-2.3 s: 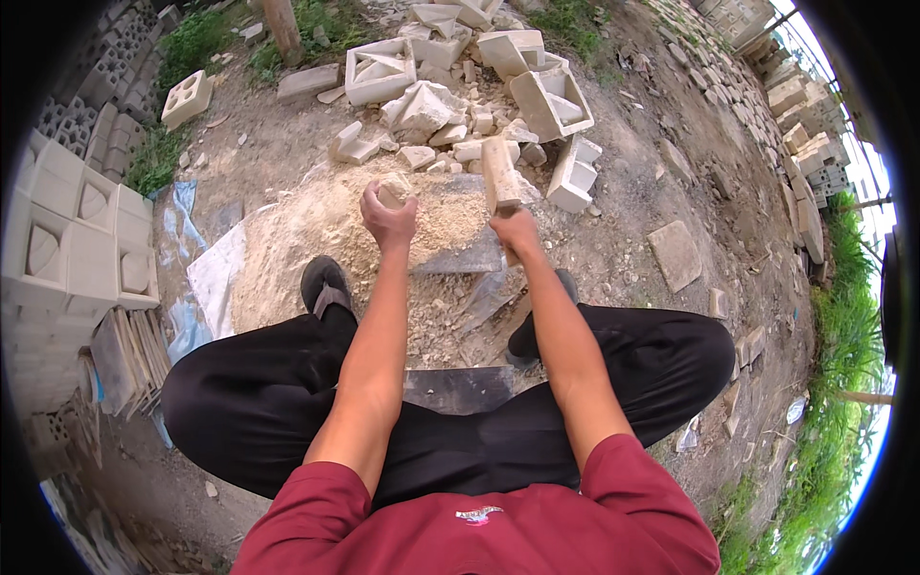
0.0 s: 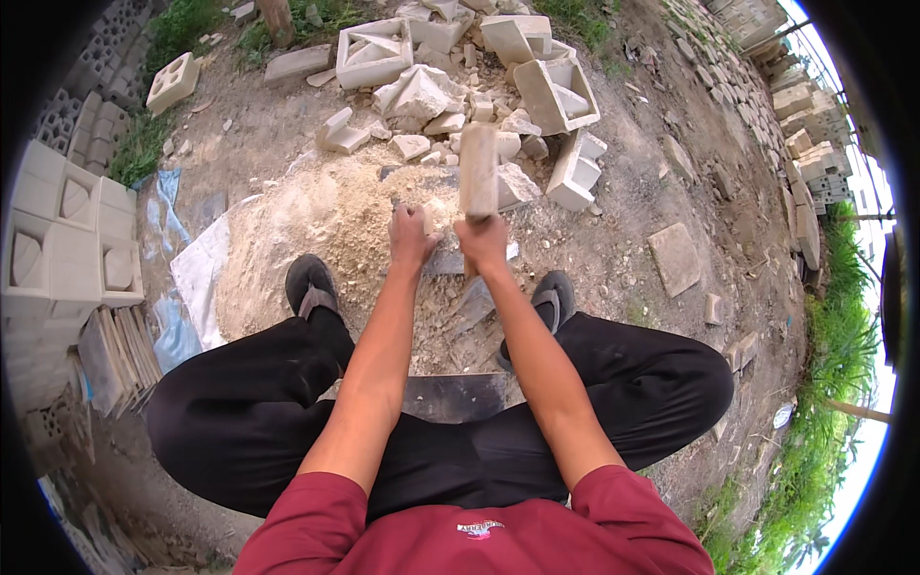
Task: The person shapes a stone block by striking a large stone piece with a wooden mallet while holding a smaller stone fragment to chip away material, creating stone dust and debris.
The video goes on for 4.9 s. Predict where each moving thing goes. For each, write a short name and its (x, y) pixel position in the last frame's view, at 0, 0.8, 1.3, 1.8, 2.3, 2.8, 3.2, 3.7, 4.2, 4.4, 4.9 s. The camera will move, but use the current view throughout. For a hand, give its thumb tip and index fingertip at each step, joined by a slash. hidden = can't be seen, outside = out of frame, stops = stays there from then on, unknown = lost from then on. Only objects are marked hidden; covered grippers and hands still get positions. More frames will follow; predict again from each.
wooden mallet: (479, 172) (478, 168) (485, 164) (483, 162) (479, 176) (470, 191) (486, 168) (477, 178) (466, 202) (458, 202) (472, 203)
left hand: (439, 233)/(423, 212) (435, 236)/(416, 212) (435, 238)/(423, 215) (431, 241)/(421, 216) (430, 236)/(419, 213) (435, 236)/(424, 211) (426, 240)/(417, 212) (422, 234)/(413, 210) (425, 240)/(418, 212) (419, 232)/(413, 212) (413, 205)/(398, 203)
right hand: (456, 227)/(467, 227) (458, 222)/(461, 225) (464, 221)/(467, 226) (463, 221)/(468, 223) (456, 228)/(461, 229) (454, 233)/(466, 231) (457, 220)/(461, 225) (452, 226)/(461, 227) (451, 243)/(455, 245) (454, 250)/(463, 254) (457, 248)/(463, 252)

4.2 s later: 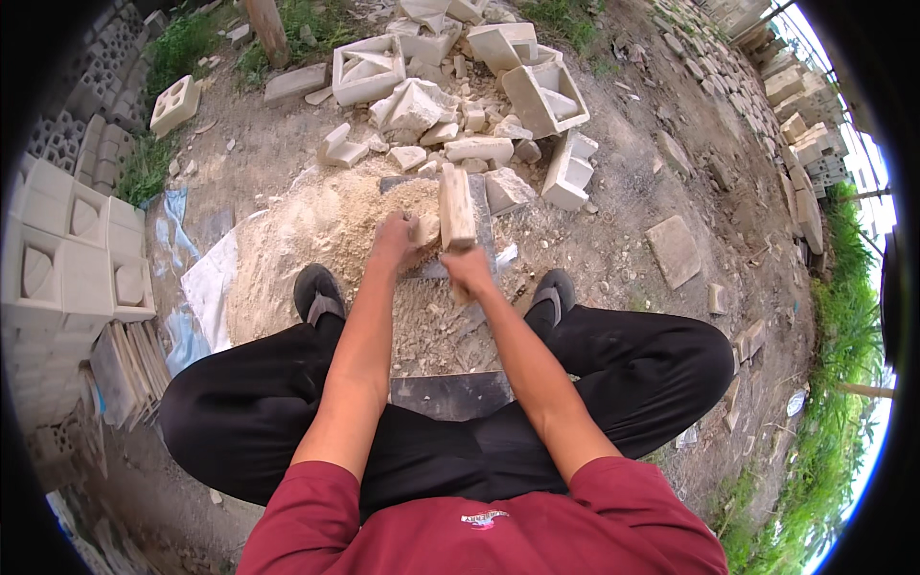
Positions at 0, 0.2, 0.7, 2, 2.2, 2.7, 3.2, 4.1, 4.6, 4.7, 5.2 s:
wooden mallet: (456, 210) (449, 211) (462, 211) (458, 216) (461, 179) (472, 172) (461, 183) (464, 168) (456, 192) (451, 219) (439, 221)
left hand: (420, 250)/(411, 224) (414, 242)/(407, 224) (406, 217)/(392, 216) (425, 229)/(418, 212) (419, 229)/(414, 215) (422, 224)/(417, 213) (420, 229)/(413, 217) (417, 227)/(410, 220) (417, 227)/(410, 219) (424, 225)/(418, 217) (411, 230)/(403, 223)
right hand: (445, 250)/(449, 252) (448, 257)/(457, 260) (451, 255)/(457, 258) (450, 255)/(457, 257) (448, 235)/(455, 238) (449, 228)/(457, 231) (443, 236)/(450, 237) (440, 230)/(446, 232) (440, 241)/(450, 240) (446, 255)/(454, 254) (434, 264)/(441, 261)

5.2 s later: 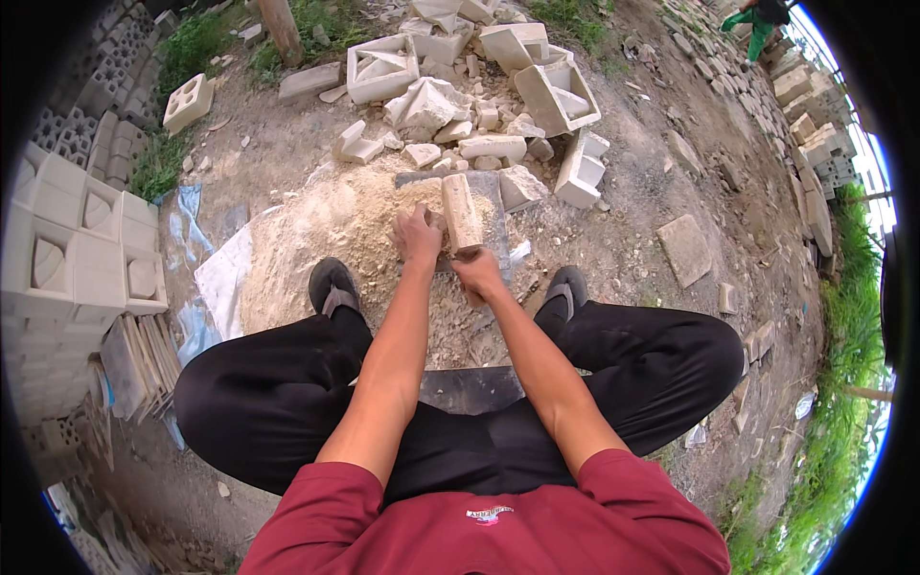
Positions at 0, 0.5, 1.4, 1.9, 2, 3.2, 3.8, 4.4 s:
wooden mallet: (460, 214) (469, 209) (455, 212) (463, 210) (461, 200) (469, 163) (430, 210) (434, 201)
small beige stone fragment: (434, 221) (434, 221) (431, 221) (430, 225) (422, 226) (379, 214) (382, 207) (366, 211)
left hand: (432, 222)/(424, 215) (434, 224)/(426, 214) (431, 224)/(421, 217) (435, 235)/(418, 216) (435, 234)/(416, 213) (396, 214)/(368, 203) (396, 210)/(366, 202) (377, 210)/(347, 212)
right hand: (455, 257)/(461, 254) (459, 251)/(465, 250) (448, 249)/(456, 246) (454, 249)/(461, 250) (460, 243)/(465, 246) (458, 219)/(465, 225) (432, 253)/(444, 254) (429, 252)/(436, 256)

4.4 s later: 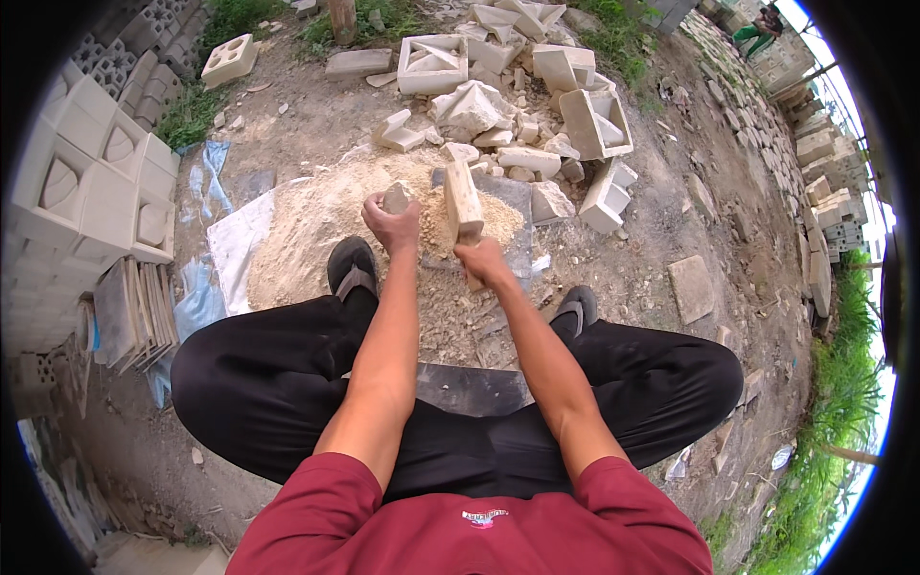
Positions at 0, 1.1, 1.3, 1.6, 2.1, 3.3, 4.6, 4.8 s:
wooden mallet: (463, 201) (453, 170) (438, 215) (480, 188) (491, 187) (519, 194) (516, 206) (521, 175)
small beige stone fragment: (395, 200) (389, 206) (389, 199) (394, 203) (406, 197) (390, 193) (466, 222) (458, 225)
left hand: (407, 201)/(377, 198) (403, 204)/(373, 201) (403, 197)/(373, 196) (413, 200)/(383, 196) (425, 197)/(396, 189) (404, 193)/(374, 190) (470, 232)/(461, 210) (462, 233)/(450, 218)
right hand: (451, 250)/(456, 256) (432, 233)/(438, 234) (434, 261)/(440, 263) (463, 241)/(471, 242) (468, 237)/(472, 242) (497, 241)/(502, 251) (501, 247)/(508, 256) (499, 226)/(502, 230)

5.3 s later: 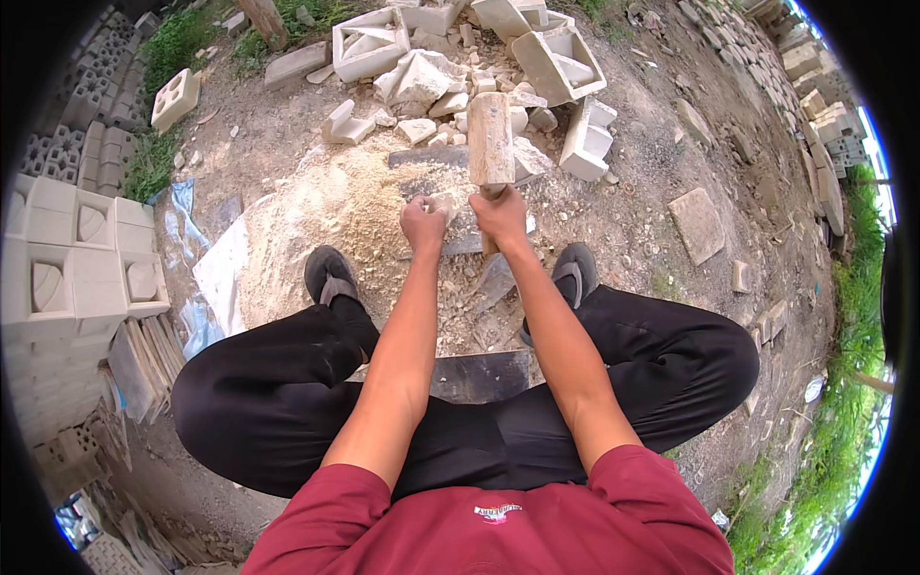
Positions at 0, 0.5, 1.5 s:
wooden mallet: (490, 144) (497, 144) (472, 178)
right hand: (472, 202)/(482, 200) (468, 205)/(475, 205) (467, 218)/(476, 219)

